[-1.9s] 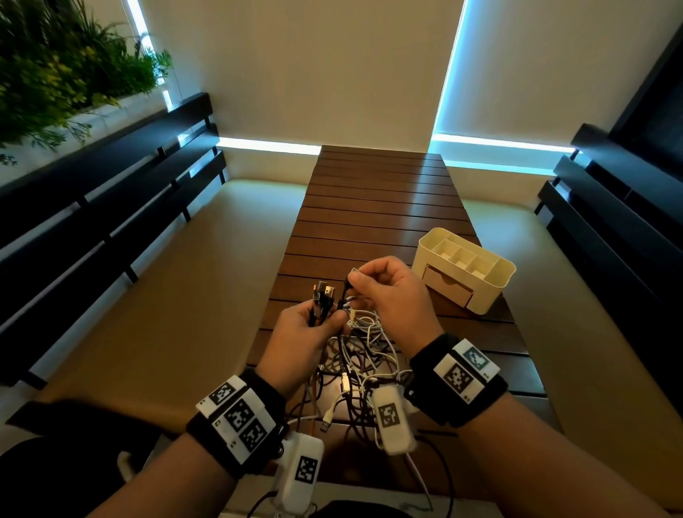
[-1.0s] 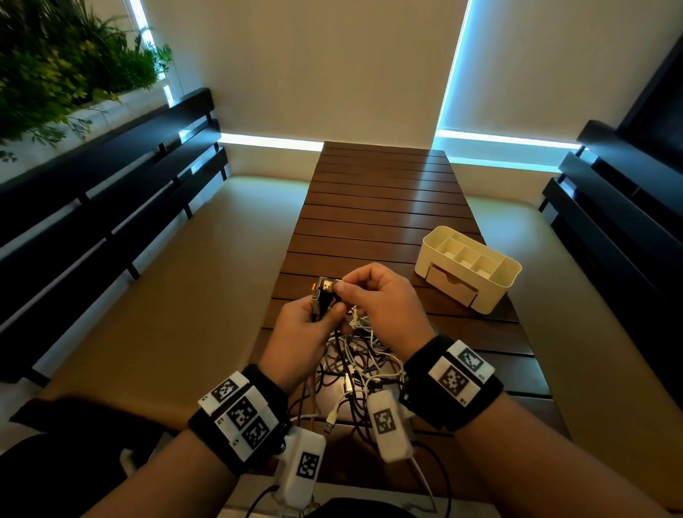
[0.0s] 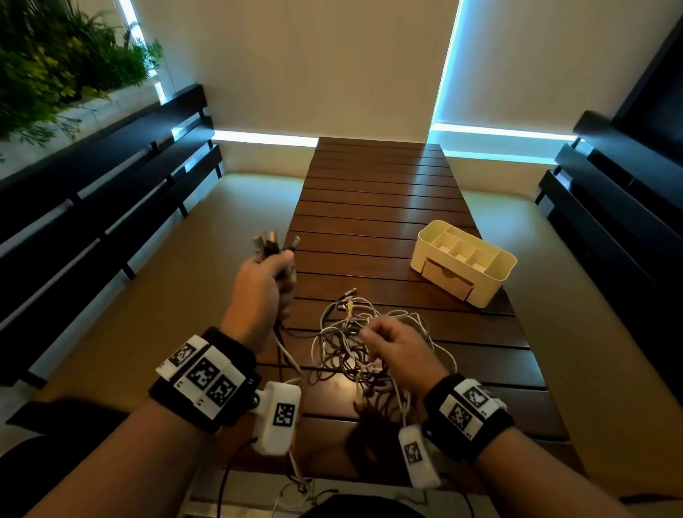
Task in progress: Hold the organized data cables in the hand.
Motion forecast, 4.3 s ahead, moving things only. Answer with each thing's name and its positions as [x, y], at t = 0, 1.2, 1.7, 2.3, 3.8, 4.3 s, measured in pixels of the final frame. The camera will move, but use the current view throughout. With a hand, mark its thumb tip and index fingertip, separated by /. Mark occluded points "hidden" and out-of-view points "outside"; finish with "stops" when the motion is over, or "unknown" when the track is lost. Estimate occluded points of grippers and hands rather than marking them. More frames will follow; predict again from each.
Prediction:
bundle of data cables: [273, 262] [278, 274] [343, 278] [314, 299] [343, 273] [293, 281]
gray data cable: [304, 335] [337, 279] [361, 278] [375, 260] [366, 272] [370, 227]
left hand: [288, 255]/[285, 272] [292, 272]/[294, 287] [358, 283]/[356, 299] [324, 304]/[312, 323] [358, 276]/[354, 288] [308, 288]/[306, 304]
right hand: [363, 332]/[360, 341] [387, 287]/[379, 290] [360, 280]/[358, 285] [398, 252]/[392, 260] [367, 268]/[363, 273] [416, 256]/[401, 268]

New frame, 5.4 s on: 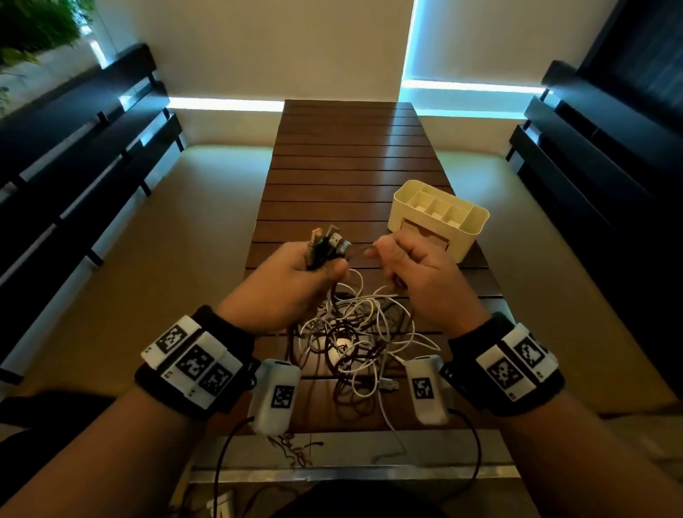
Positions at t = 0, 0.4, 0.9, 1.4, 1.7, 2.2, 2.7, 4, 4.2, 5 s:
bundle of data cables: [322, 252] [306, 251] [234, 199] [258, 233] [292, 278] [263, 259] [297, 286] [323, 251] [326, 246] [339, 239]
gray data cable: [361, 254] [343, 268] [313, 212] [298, 260] hidden hidden hidden hidden hidden hidden
black data cable: hidden hidden hidden hidden hidden hidden [370, 387] [351, 281] [353, 277] [352, 283]
left hand: [346, 264]/[339, 283] [330, 262]/[340, 283] [266, 192]/[276, 215] [284, 236]/[292, 256] [312, 288]/[319, 306] [284, 258]/[293, 274] [315, 285]/[321, 304] [345, 245]/[353, 267] [347, 238]/[363, 263] [363, 234]/[371, 241]
right hand: [382, 238]/[366, 255] [349, 277]/[343, 293] [352, 284]/[355, 299] [337, 345]/[335, 362] [343, 376]/[361, 351] [359, 416]/[350, 396] [383, 395]/[387, 380] [360, 239]/[360, 218] [359, 234]/[362, 217] [356, 228]/[360, 219]

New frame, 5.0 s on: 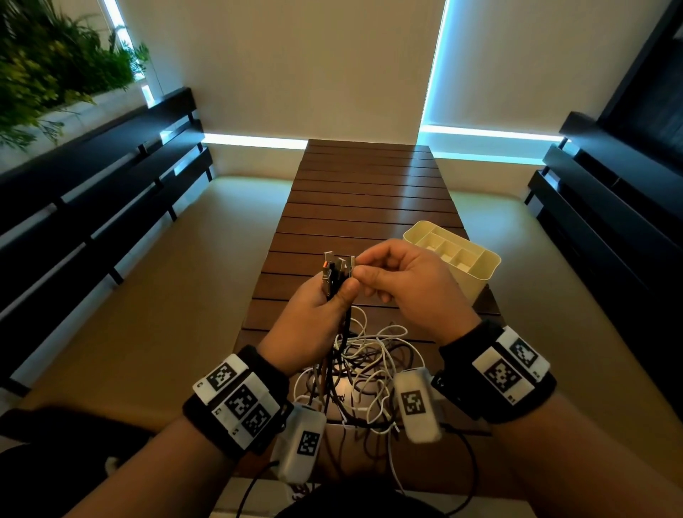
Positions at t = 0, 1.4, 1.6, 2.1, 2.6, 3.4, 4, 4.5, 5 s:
bundle of data cables: [336, 280] [244, 233] [249, 237] [236, 240] [299, 283] [321, 301] [267, 264] [320, 292] [254, 275]
black data cable: [346, 326] [300, 350] [300, 350] [299, 316] [338, 281] [350, 305] [342, 282] [355, 293] [333, 259]
left hand: [358, 277]/[368, 283] [272, 222]/[263, 252] [277, 225]/[267, 258] [265, 229]/[254, 258] [329, 295]/[316, 309] [341, 313]/[338, 319] [304, 279]/[298, 285] [342, 301]/[337, 310] [280, 285]/[266, 299]
right hand: [354, 270]/[358, 262] [345, 349]/[357, 365] [322, 340]/[323, 340] [325, 328]/[330, 335] [330, 285]/[330, 297] [352, 306]/[356, 310] [382, 305]/[378, 322] [344, 294]/[346, 298] [386, 272]/[375, 284]

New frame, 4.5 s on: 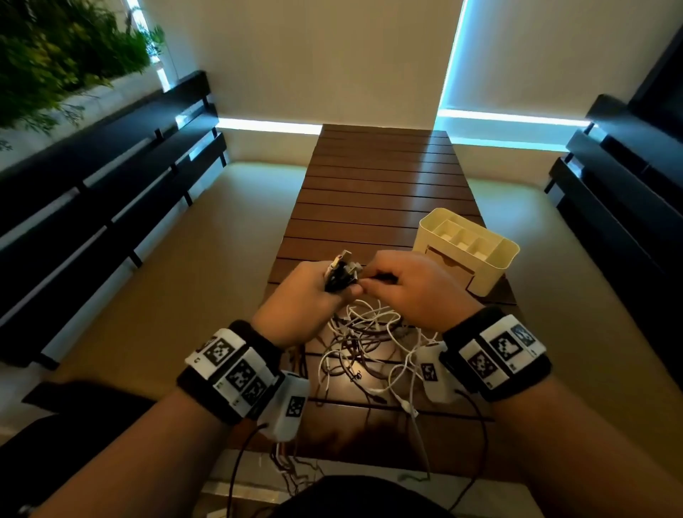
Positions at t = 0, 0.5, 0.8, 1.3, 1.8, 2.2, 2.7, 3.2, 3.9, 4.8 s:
bundle of data cables: [339, 277] [274, 258] [287, 261] [307, 267] [287, 259] [307, 263] [265, 252] [267, 266] [270, 260] [255, 271]
black data cable: [374, 278] [352, 244] [348, 281] [353, 269] [344, 282] [342, 262] [325, 251] [334, 421] [315, 374] hidden
left hand: [360, 286]/[355, 295] [300, 269]/[286, 282] [310, 264]/[310, 270] [337, 272]/[329, 286] [324, 264]/[319, 255] [337, 271]/[321, 285] [297, 260]/[285, 273] [290, 282]/[304, 281] [299, 250]/[307, 268] [282, 265]/[281, 280]
right hand: [363, 279]/[364, 283] [404, 258]/[392, 270] [377, 274]/[375, 276] [366, 274]/[364, 280] [367, 286]/[367, 294] [356, 259]/[353, 266] [353, 290]/[345, 299] [344, 438]/[350, 439] [288, 398]/[286, 425] [342, 342]/[343, 348]

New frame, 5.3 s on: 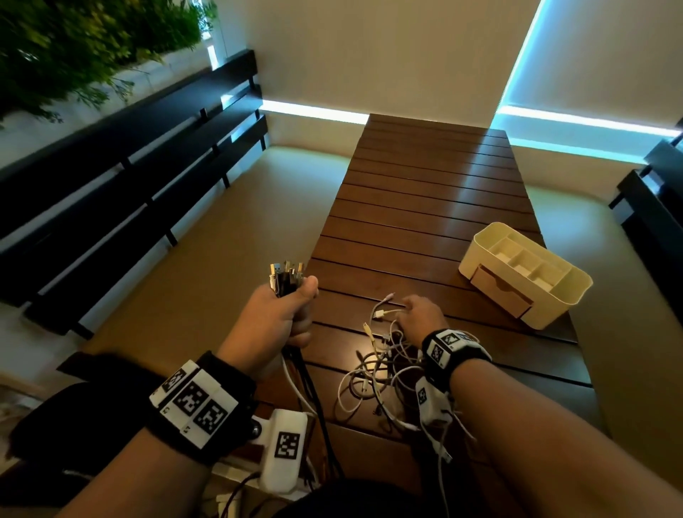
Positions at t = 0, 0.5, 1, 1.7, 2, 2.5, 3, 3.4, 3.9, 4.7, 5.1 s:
bundle of data cables: [286, 283] [327, 274] [339, 283] [353, 296] [344, 288] [329, 269] [340, 272] [351, 281] [340, 284] [351, 264] [361, 276]
white data cable: [393, 312] [394, 291] [473, 249] [405, 359] [397, 348] [386, 327] [415, 314] [415, 304] [422, 275] stops
left hand: [314, 280]/[310, 293] [352, 273]/[351, 287] [367, 278]/[360, 292] [388, 293]/[375, 317] [374, 277]/[373, 296] [351, 254]/[367, 279] [381, 278]/[366, 292] [382, 294]/[373, 308] [363, 296]/[356, 306] [378, 273]/[362, 288] [378, 291]/[363, 301]
right hand: [399, 312]/[403, 304] [396, 290]/[394, 295] [466, 247]/[460, 245] [380, 326]/[378, 333] [380, 325]/[371, 318] [380, 330]/[375, 342] [405, 301]/[407, 312] [405, 301]/[405, 308] [445, 255]/[442, 255] [420, 284]/[414, 288] [421, 288]/[417, 293]

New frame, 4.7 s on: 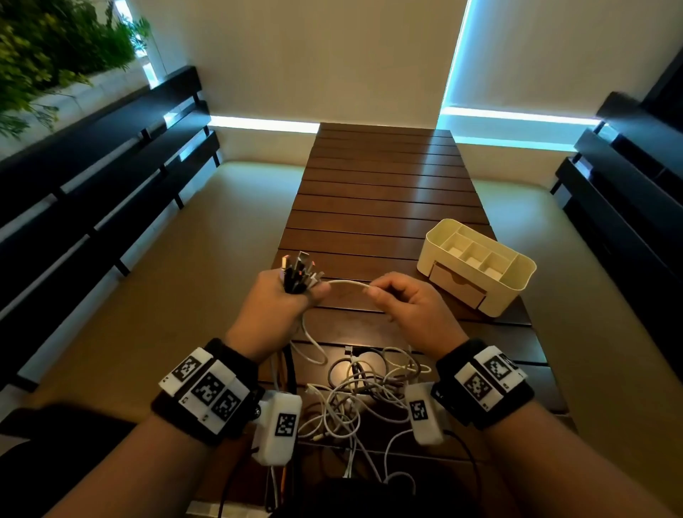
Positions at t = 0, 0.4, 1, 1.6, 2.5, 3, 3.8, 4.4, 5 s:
bundle of data cables: [298, 279] [309, 289] [281, 260] [260, 274] [270, 282] [272, 281] [289, 300] [286, 306] [275, 302]
tangled pile of cables: [357, 395] [357, 395] [357, 395] [357, 395] [376, 336] [363, 333] stops
white data cable: [347, 282] [348, 283] [369, 213] [339, 298] [337, 301] [311, 308] [311, 364] [315, 377] [303, 383]
left hand: [326, 285]/[312, 301] [329, 303]/[313, 315] [314, 260]/[296, 284] [294, 266]/[276, 301] [299, 280]/[284, 305] [300, 279]/[285, 303] [319, 300]/[300, 325] [317, 306]/[304, 332] [306, 300]/[289, 329]
right hand: [369, 290]/[364, 295] [371, 294]/[367, 300] [439, 184]/[436, 190] [349, 387]/[365, 330] [409, 299]/[405, 299] [397, 339]/[406, 299] [445, 409]/[445, 416] [501, 231]/[496, 223] [465, 401]/[484, 401]

